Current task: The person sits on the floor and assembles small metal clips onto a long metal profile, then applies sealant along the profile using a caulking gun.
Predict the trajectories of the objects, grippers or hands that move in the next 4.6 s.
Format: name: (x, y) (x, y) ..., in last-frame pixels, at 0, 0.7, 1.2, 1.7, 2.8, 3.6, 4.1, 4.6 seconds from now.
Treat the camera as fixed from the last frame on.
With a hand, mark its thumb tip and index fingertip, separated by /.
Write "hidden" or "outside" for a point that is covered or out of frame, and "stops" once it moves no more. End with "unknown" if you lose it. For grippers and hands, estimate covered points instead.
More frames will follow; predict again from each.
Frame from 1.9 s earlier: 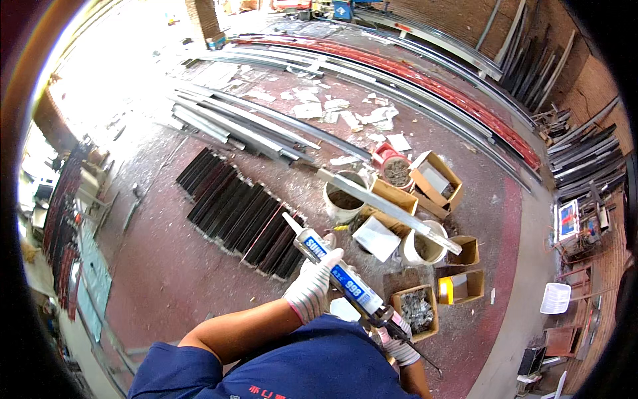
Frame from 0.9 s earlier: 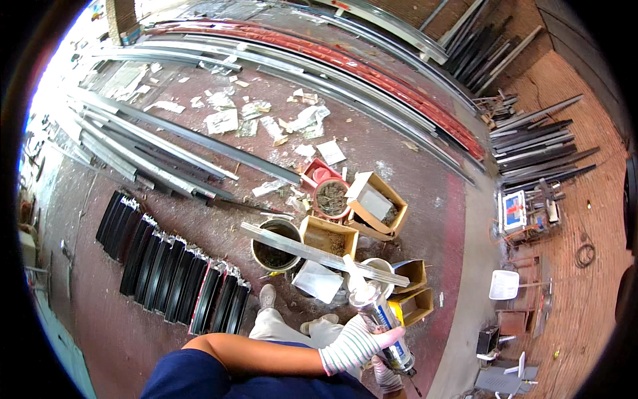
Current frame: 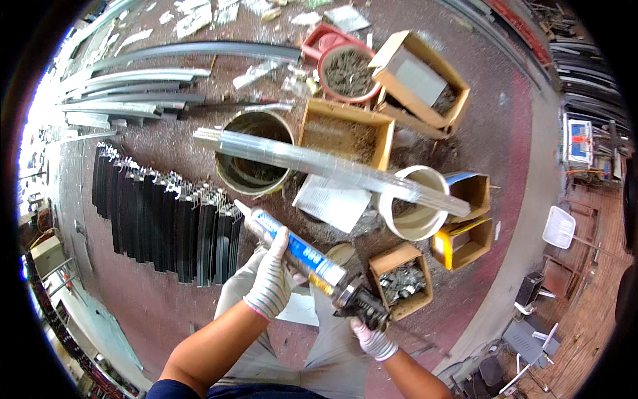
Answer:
caulking gun with blue and white sealant tube: (312, 263) (297, 188) (296, 180) (310, 185) (264, 191) (258, 188) (254, 188) (252, 187)
left hand: (282, 231)/(292, 237) (263, 182)/(283, 179) (249, 180)/(276, 164) (286, 177)/(303, 165) (242, 176)/(261, 171) (245, 168)/(262, 165) (238, 169)/(256, 166) (235, 171)/(254, 167)
right hand: (348, 319)/(349, 301) (349, 231)/(333, 226) (352, 223)/(336, 214) (345, 235)/(343, 209) (289, 243)/(292, 223) (282, 243)/(292, 225) (281, 235)/(292, 232) (283, 234)/(292, 229)

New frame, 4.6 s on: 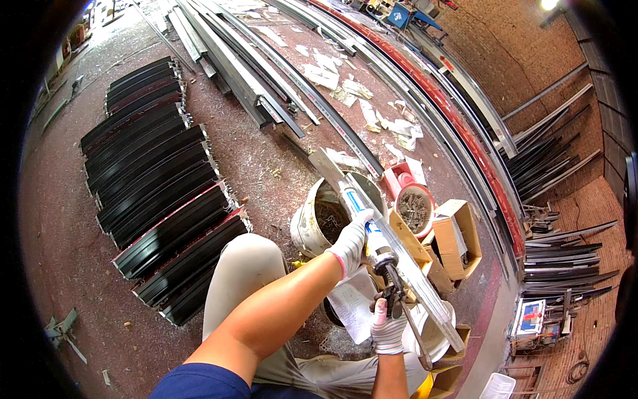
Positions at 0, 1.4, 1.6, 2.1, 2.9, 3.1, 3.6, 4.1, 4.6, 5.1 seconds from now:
caulking gun with blue and white sealant tube: (372, 235) (370, 238) (365, 237) (365, 236) (365, 238) (366, 239) (368, 244) (372, 250) (376, 256) (379, 260)
left hand: (373, 209)/(378, 221) (379, 214)/(380, 226) (375, 216)/(375, 225) (374, 217)/(373, 225) (374, 221)/(373, 229) (374, 222)/(373, 231) (376, 226)/(375, 235) (379, 232)/(378, 241) (383, 239)/(384, 248) (386, 242)/(387, 253)
right hand: (377, 299)/(376, 301) (373, 302)/(375, 300) (368, 302)/(371, 300) (368, 302)/(371, 303) (365, 304)/(373, 310) (364, 306)/(374, 312) (365, 309)/(377, 315) (368, 315)/(378, 321) (376, 320)/(382, 327) (378, 325)/(384, 326)

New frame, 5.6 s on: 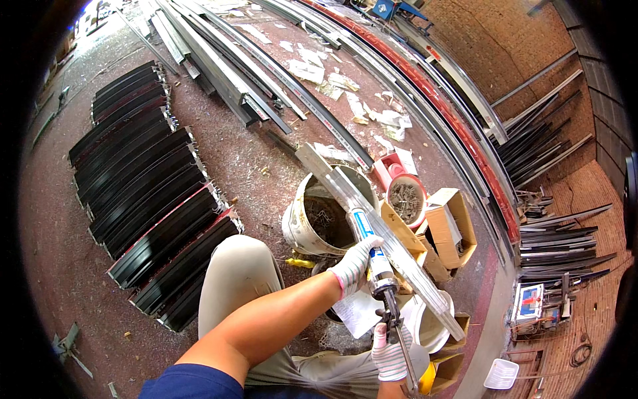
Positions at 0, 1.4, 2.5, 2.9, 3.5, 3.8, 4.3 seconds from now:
caulking gun with blue and white sealant tube: (376, 256) (383, 268) (394, 284) (399, 289) (402, 289) (400, 291) (404, 297)
left hand: (383, 237)/(384, 248) (391, 250)/(391, 261) (401, 269)/(400, 278) (406, 273)/(405, 284) (408, 274)/(406, 285) (408, 276)/(405, 285) (411, 280)/(408, 291)
right hand: (377, 323)/(383, 313) (381, 332)/(390, 333) (386, 345)/(398, 354) (392, 350)/(399, 353) (395, 352)/(411, 337) (389, 352)/(401, 347) (394, 355)/(405, 357)

